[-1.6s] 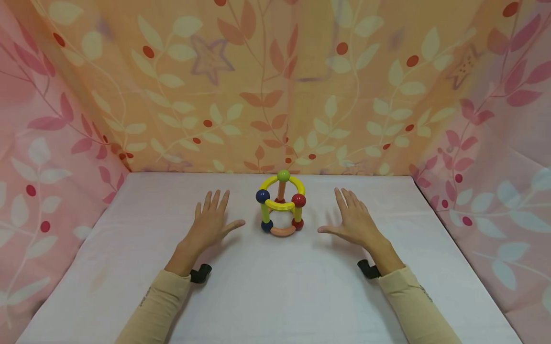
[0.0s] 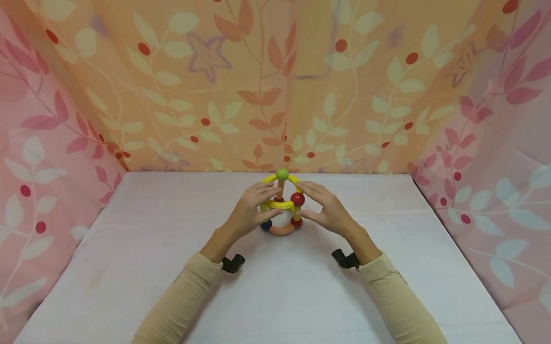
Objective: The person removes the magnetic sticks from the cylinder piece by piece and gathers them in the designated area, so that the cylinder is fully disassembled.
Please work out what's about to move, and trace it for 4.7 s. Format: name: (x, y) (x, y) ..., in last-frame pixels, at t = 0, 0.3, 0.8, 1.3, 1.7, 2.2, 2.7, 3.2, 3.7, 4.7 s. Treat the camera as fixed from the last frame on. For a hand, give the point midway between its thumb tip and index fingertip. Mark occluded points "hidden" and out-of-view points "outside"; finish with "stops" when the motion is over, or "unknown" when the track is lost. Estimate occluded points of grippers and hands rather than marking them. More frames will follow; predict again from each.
curved yellow magnetic stick: (279, 205) (282, 206) (284, 207) (283, 210) (281, 211) (269, 211) (264, 208) (267, 213) (267, 213) (287, 224)
curved yellow magnetic stick: (269, 179) (269, 179) (269, 179) (269, 179) (269, 179) (269, 179) (269, 179) (269, 179) (269, 179) (268, 193)
dark blue ball: (261, 195) (261, 195) (261, 195) (261, 195) (261, 195) (261, 195) (261, 195) (261, 195) (261, 195) (279, 207)
light green straight magnetic stick: (263, 212) (263, 212) (263, 212) (263, 212) (263, 212) (263, 212) (263, 212) (263, 212) (263, 212) (279, 224)
left hand: (280, 203) (283, 207) (284, 209) (283, 211) (283, 212) (282, 209) (276, 202) (254, 191) (262, 208) (279, 222)

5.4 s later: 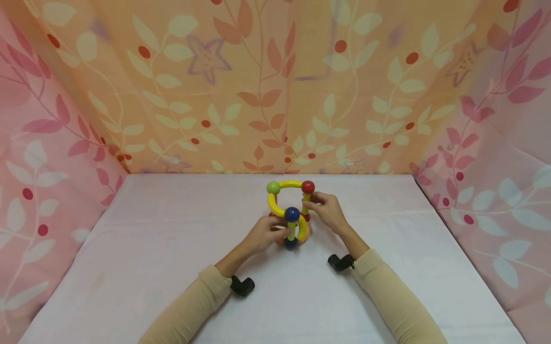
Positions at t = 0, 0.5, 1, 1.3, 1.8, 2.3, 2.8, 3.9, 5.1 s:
curved yellow magnetic stick: (303, 227) (304, 227) (303, 227) (303, 227) (303, 227) (303, 227) (303, 226) (316, 217) (340, 188)
left hand: (292, 229) (286, 228) (249, 198) (262, 199) (289, 213) (296, 216) stops
right hand: (304, 199) (305, 200) (317, 203) (312, 210) (303, 218) (300, 221) (300, 219) (313, 212) (341, 187)

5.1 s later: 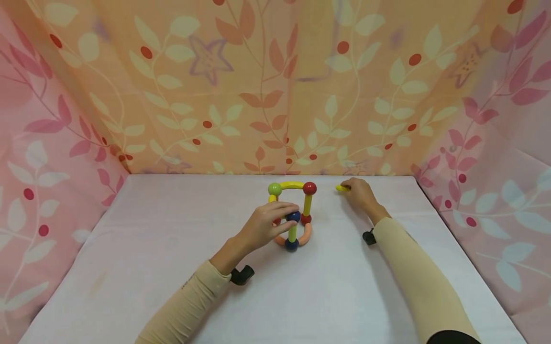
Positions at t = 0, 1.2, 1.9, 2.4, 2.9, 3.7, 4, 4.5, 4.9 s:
left hand: (297, 220) (296, 220) (296, 219) (292, 218) (290, 218) (275, 206) (265, 197) (266, 201) (273, 205)
right hand: (343, 189) (343, 198) (333, 202) (321, 208) (299, 215) (291, 217) stops

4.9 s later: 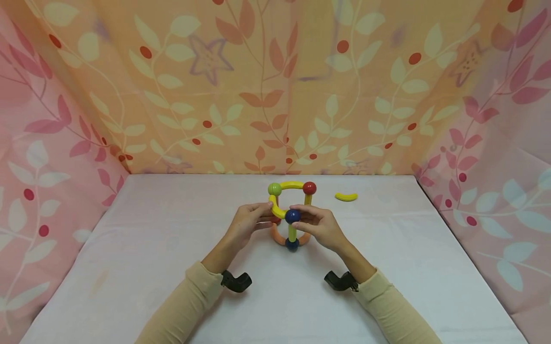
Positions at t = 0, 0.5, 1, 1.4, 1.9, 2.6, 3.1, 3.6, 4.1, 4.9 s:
left hand: (273, 205) (275, 206) (275, 204) (275, 205) (275, 205) (274, 205) (271, 202) (270, 203) (266, 200) (285, 223)

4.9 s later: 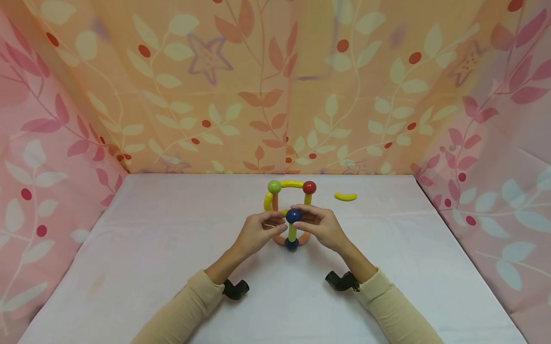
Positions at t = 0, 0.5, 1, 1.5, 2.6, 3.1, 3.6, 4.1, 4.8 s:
dark blue ball: (294, 216) (295, 216) (295, 216) (296, 216) (300, 209) (317, 197) (330, 182) (330, 174) (321, 178)
left hand: (285, 223) (292, 231) stops
right hand: (292, 217) (293, 217) (292, 218) (291, 218) (297, 211) (315, 198) (327, 182) (327, 173) (318, 178)

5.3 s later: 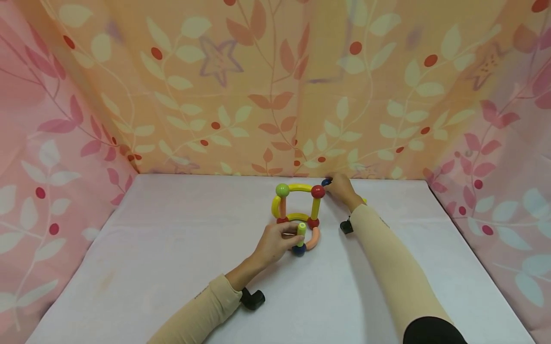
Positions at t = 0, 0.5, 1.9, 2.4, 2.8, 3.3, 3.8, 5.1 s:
left hand: (303, 235) (303, 235) (303, 235) (303, 235) (303, 233) (302, 239) (300, 245) (299, 253)
right hand: (324, 183) (324, 184) (335, 191) (320, 213) (306, 225) (301, 229) stops

